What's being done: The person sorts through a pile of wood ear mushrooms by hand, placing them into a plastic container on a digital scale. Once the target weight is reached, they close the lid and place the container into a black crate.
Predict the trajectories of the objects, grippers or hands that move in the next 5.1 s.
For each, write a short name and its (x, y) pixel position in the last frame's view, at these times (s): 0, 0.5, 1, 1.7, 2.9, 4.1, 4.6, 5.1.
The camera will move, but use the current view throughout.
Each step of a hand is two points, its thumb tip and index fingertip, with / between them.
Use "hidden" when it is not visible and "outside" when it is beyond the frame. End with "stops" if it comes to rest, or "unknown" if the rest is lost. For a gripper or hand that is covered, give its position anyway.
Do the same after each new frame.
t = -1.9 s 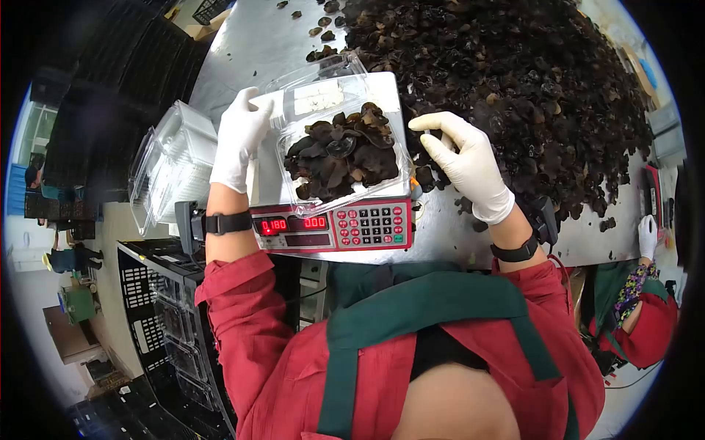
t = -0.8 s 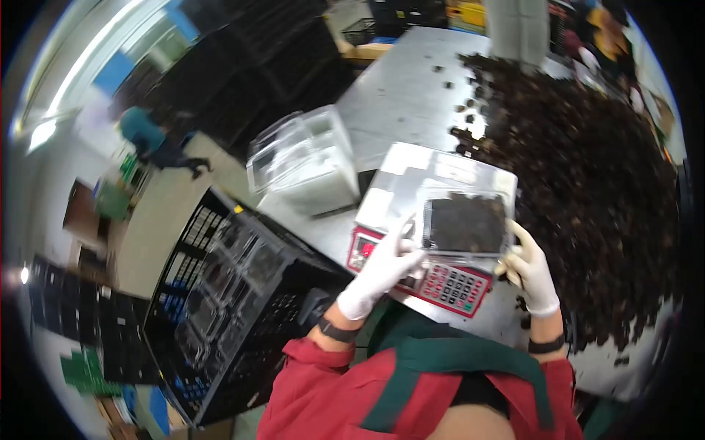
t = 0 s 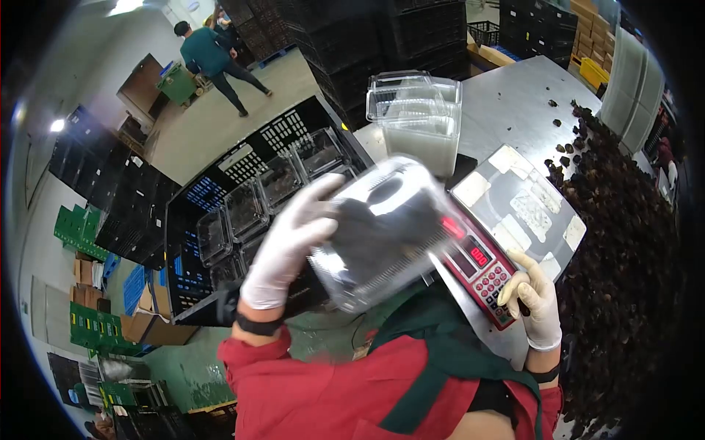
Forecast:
clear plastic clamshell container: (381, 233) (277, 222) hidden hidden hidden hidden hidden hidden
clear plastic clamshell container: hidden hidden (423, 100) (533, 206) (530, 214) (536, 224) stops
handful of wood ear mushrooms: hidden hidden hidden (562, 405) (574, 347) (530, 232) stops
left hand: (334, 224)/(337, 184) (278, 249)/(278, 245) (409, 119)/(414, 108) (514, 241)/(536, 237) (483, 244)/(519, 230) (507, 243)/(530, 241) (527, 222)/(535, 214) (528, 230)/(539, 211)
right hand: (522, 285)/(511, 254) (548, 296)/(537, 284) (561, 330)/(555, 316) (567, 406)/(580, 405) (598, 335)/(598, 326) (590, 350)/(604, 339) (555, 385)/(583, 381) (558, 373)/(571, 373)

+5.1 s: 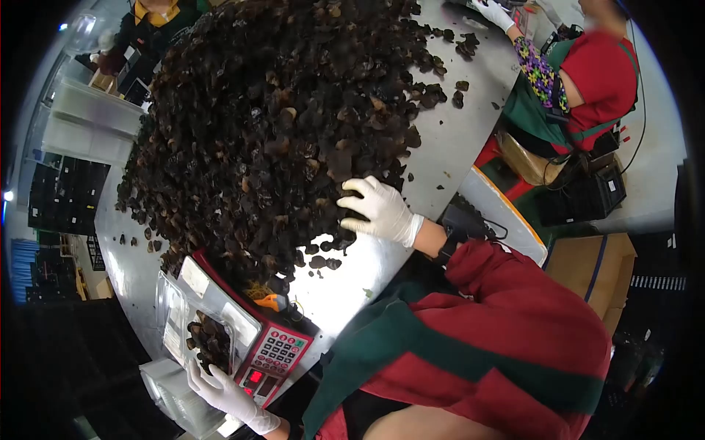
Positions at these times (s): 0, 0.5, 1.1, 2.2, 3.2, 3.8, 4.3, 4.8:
handful of wood ear mushrooms: (352, 202) (343, 202) (289, 202) (195, 325) (212, 329) stops
left hand: (208, 369)/(189, 361) (212, 364)/(196, 357) (219, 370)/(209, 363) (186, 396)/(170, 392) (173, 395)/(158, 389) (172, 378)/(158, 370) (158, 359)/(152, 357) (167, 340)/(159, 339)
right hand: (346, 228)/(343, 202) (337, 210)/(336, 204) (276, 185)/(266, 195) (157, 332)/(156, 328) (171, 328)/(159, 336) (152, 321)/(150, 327) (206, 301)/(202, 301) (171, 328)/(162, 337)

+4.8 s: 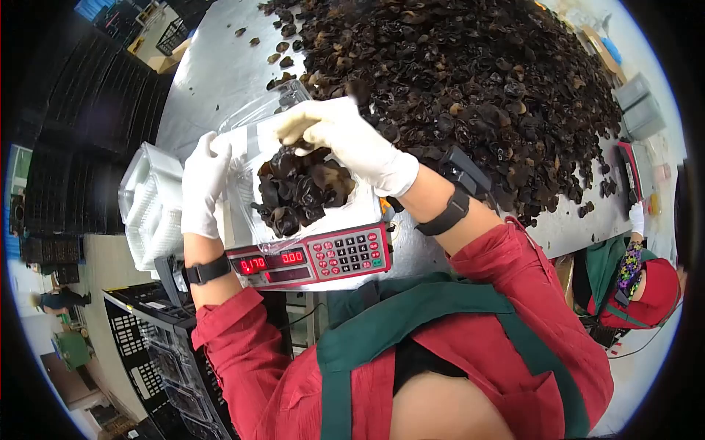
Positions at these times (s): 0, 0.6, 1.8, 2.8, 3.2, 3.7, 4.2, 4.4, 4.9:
small dark wood ear mushroom piece: hidden hidden hidden hidden (406, 196) (400, 175) (390, 145) (302, 175) hidden
left hand: (227, 142)/(211, 134) (214, 134)/(202, 126) (222, 139)/(205, 132) (228, 148)/(207, 129) (325, 155)/(325, 117) (362, 198)/(356, 155) (263, 176)/(248, 137) (208, 190)/(191, 162) (235, 191)/(228, 178)
right hand: (308, 134)/(277, 131) (373, 150)/(342, 131) (340, 148)/(288, 136) (368, 179)/(349, 167) (418, 193)/(409, 183) (401, 186)/(397, 181) (386, 145)/(383, 138) (315, 175)/(309, 169) (368, 154)/(363, 146)

